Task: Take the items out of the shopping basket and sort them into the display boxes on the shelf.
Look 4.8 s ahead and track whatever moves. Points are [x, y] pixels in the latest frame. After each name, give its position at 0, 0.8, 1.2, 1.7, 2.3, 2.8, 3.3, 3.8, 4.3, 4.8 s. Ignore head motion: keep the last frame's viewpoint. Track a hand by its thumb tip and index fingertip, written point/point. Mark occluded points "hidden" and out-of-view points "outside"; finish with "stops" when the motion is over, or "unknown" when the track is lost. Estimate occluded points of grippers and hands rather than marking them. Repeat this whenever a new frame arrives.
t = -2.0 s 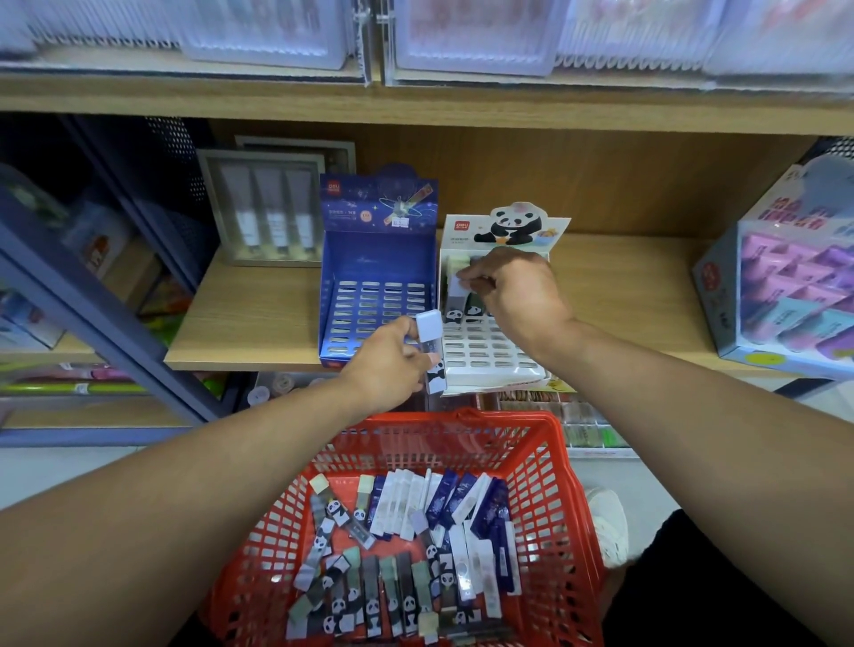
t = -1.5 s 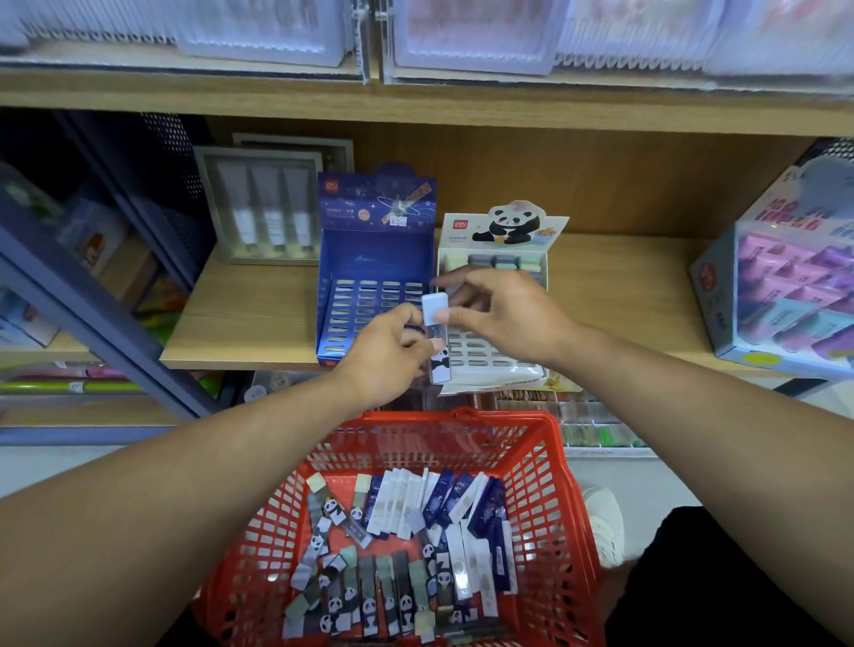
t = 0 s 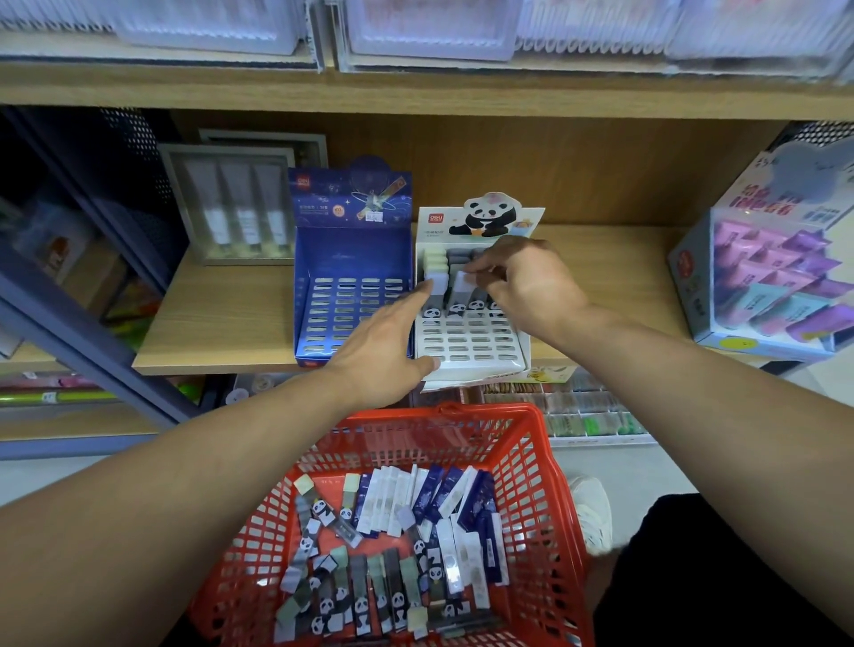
panda lead case with lavender cap: [412, 532] [412, 532] [412, 532] [412, 532] [412, 532] [412, 532] [412, 532] [404, 521] [418, 491] [496, 388]
panda lead case with grey cap: [360, 594] [360, 594] [360, 594] [360, 594] [360, 594] [360, 594] [360, 594] [363, 559] [386, 528] [392, 433]
left hand: [440, 355]/[431, 271] [444, 350]/[432, 264] [433, 340]/[436, 251] [437, 341]/[438, 254] [444, 349]/[459, 269] [364, 546]/[375, 508] [386, 608]/[381, 600] [406, 588]/[400, 590] [373, 549]/[382, 548] [390, 417]/[368, 422]
right hand: [485, 275]/[463, 267] [478, 282]/[463, 259] [477, 300]/[462, 250] [476, 318]/[468, 243] [504, 320]/[503, 243] [480, 525]/[477, 525] [420, 540]/[431, 510] [415, 533]/[411, 526] [417, 494]/[421, 480] [475, 347]/[461, 333]

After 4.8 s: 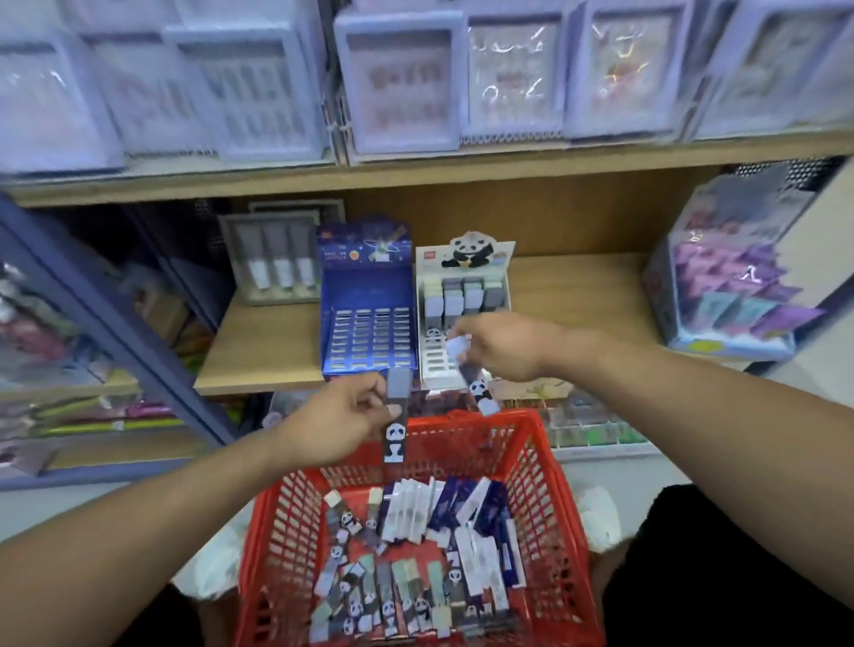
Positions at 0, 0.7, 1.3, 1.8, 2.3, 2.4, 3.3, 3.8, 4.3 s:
panda lead case with lavender cap: [472, 375] [475, 307] stops
panda lead case with grey cap: [396, 416] [431, 350] [432, 347] [436, 346] [495, 308] stops
left hand: [396, 408]/[378, 410] [435, 354]/[422, 349] [443, 359]/[436, 343] [445, 355]/[440, 343] [437, 417]/[455, 370] [437, 421]/[455, 371] [439, 424]/[454, 376] [441, 393]/[441, 386] [380, 559]/[376, 544]
right hand: [461, 351]/[451, 342] [499, 304]/[483, 302] [485, 291]/[472, 292] [438, 306]/[437, 287] [503, 301]/[492, 296] [506, 304]/[490, 298] [512, 296]/[496, 293] [440, 331]/[434, 324] [496, 542]/[483, 544]

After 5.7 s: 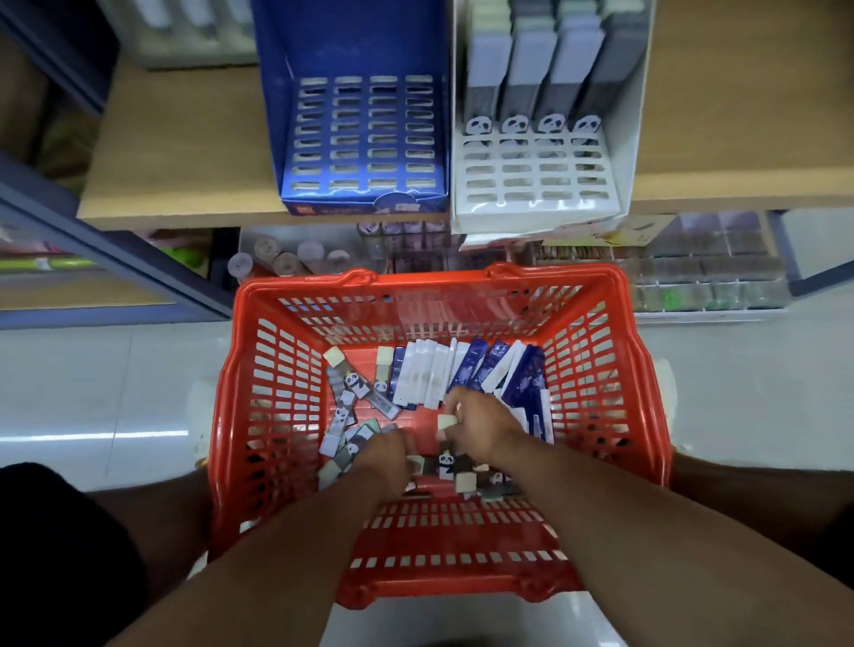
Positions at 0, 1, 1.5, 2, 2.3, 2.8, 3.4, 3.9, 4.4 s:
panda lead case with pale yellow cap: [447, 446] [573, 91] [502, 72] [499, 74] [497, 78] [487, 90] [485, 95] [485, 100] [485, 104]
panda lead case with mint green cap: [414, 467] [473, 217] [456, 182] [453, 183] [446, 180] [435, 159] [440, 144] [481, 150] [541, 87]
left hand: [411, 461]/[411, 455] [448, 209]/[453, 194] [449, 165]/[450, 139] [448, 157]/[439, 120] [444, 161]/[442, 140] [426, 130]/[425, 121] [432, 100]/[404, 39] [485, 99]/outside [478, 196]/[486, 39]
right hand: [440, 436]/[446, 419] [586, 50]/[563, 39] [524, 48]/[516, 33] [507, 66]/[509, 46] [502, 67]/[506, 50] [529, 34]/[498, 34] [540, 49]/[481, 30] [470, 78]/[455, 37] [576, 36]/[569, 20]

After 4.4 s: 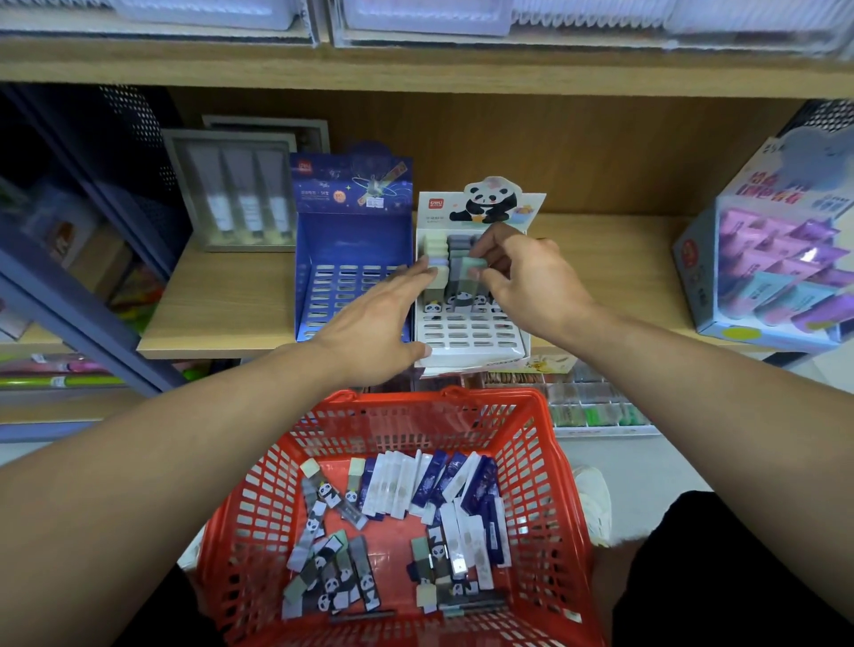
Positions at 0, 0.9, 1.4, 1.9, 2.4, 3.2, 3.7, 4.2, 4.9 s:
panda lead case with mint green cap: [422, 559] [422, 559] [422, 559] [422, 559] [422, 559] [419, 552] [409, 547] [460, 442] [493, 280]
panda lead case with mint green cap: hidden hidden hidden hidden hidden [317, 563] [330, 529] [373, 452] [429, 324]
left hand: [430, 346]/[432, 262] [428, 351]/[440, 309] [426, 354]/[438, 312] [415, 373]/[413, 366] [359, 532]/[356, 512] [318, 564]/[313, 548] [326, 534]/[325, 518] [359, 447]/[372, 441] [440, 315]/[435, 327]
right hand: [480, 265]/[475, 260] [482, 266]/[459, 261] [490, 265]/[468, 269] [434, 341]/[416, 338] [478, 524]/[462, 524] [426, 558]/[420, 536] [423, 537]/[412, 530] [459, 430]/[460, 433] [505, 267]/[500, 261]

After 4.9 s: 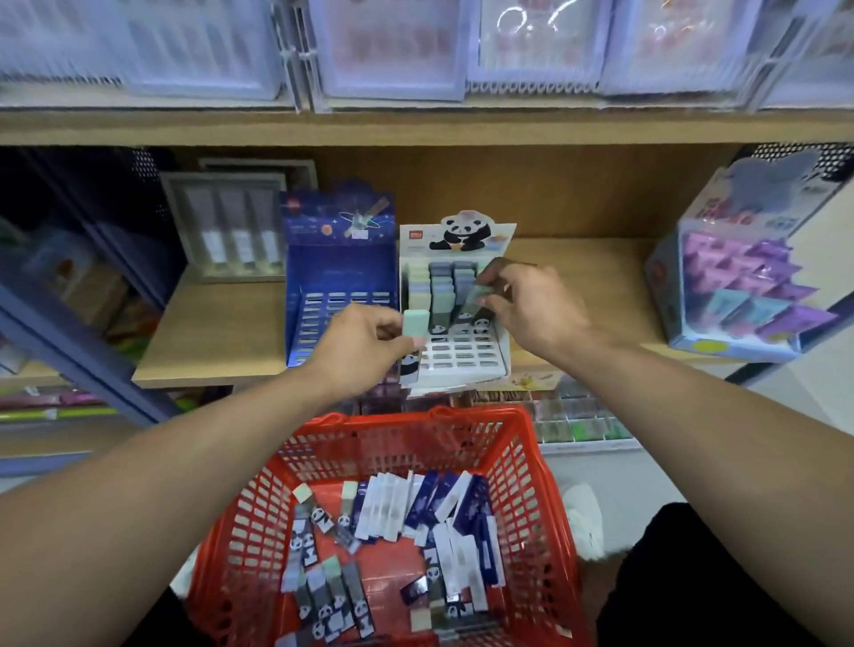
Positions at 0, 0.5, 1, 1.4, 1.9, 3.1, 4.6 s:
panda lead case with mint green cap: [412, 347] [408, 348] [411, 350] [413, 347] [418, 346] [489, 310] [490, 309]
left hand: [423, 338]/[418, 349] [415, 336]/[405, 342] [417, 336]/[411, 337] [417, 333]/[411, 333] [425, 332]/[419, 330] [428, 416]/[442, 372] [307, 522]/[321, 517]
right hand: [483, 291]/[478, 286] [473, 295]/[468, 286] [496, 286]/[481, 281] [494, 287]/[475, 287] [450, 296]/[445, 279] [503, 295]/[499, 292] [471, 564]/[459, 558]

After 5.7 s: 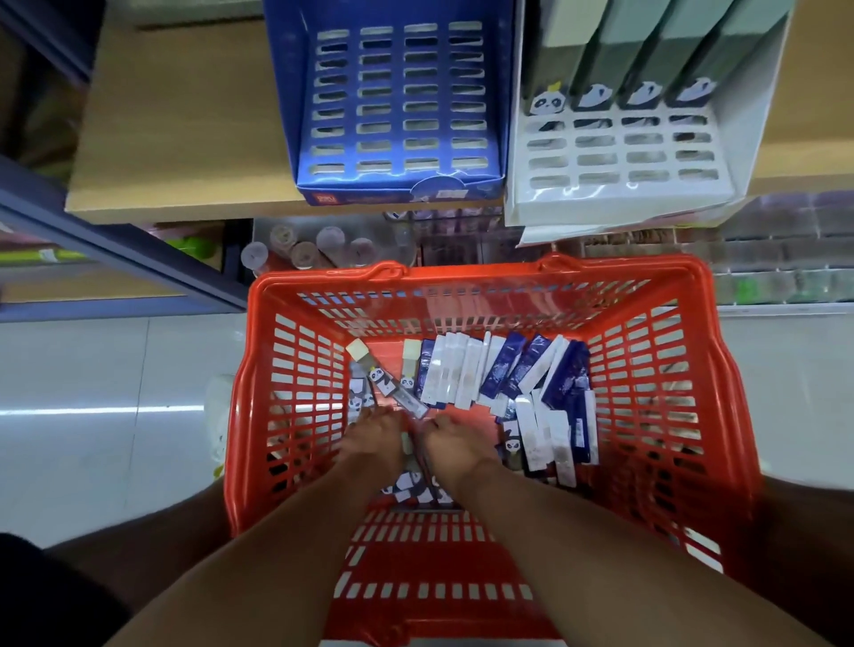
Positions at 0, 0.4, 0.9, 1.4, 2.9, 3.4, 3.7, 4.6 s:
panda lead case with grey cap: [426, 464] [449, 471] [436, 434] [523, 395] [599, 29] [577, 39] stops
panda lead case with mint green cap: [411, 463] [425, 472] [412, 451] [445, 413] [528, 127] [542, 35] [583, 67] outside
left hand: [402, 449]/[402, 415] [420, 453]/[417, 435] [406, 434]/[415, 421] [434, 370]/[433, 367] [492, 108]/[518, 36] [520, 39]/[477, 3] [567, 44]/[532, 26] [471, 159]/outside
right hand: [439, 455]/[423, 430] [457, 442]/[451, 417] [446, 425]/[440, 427] [539, 380]/[512, 388] outside outside outside outside

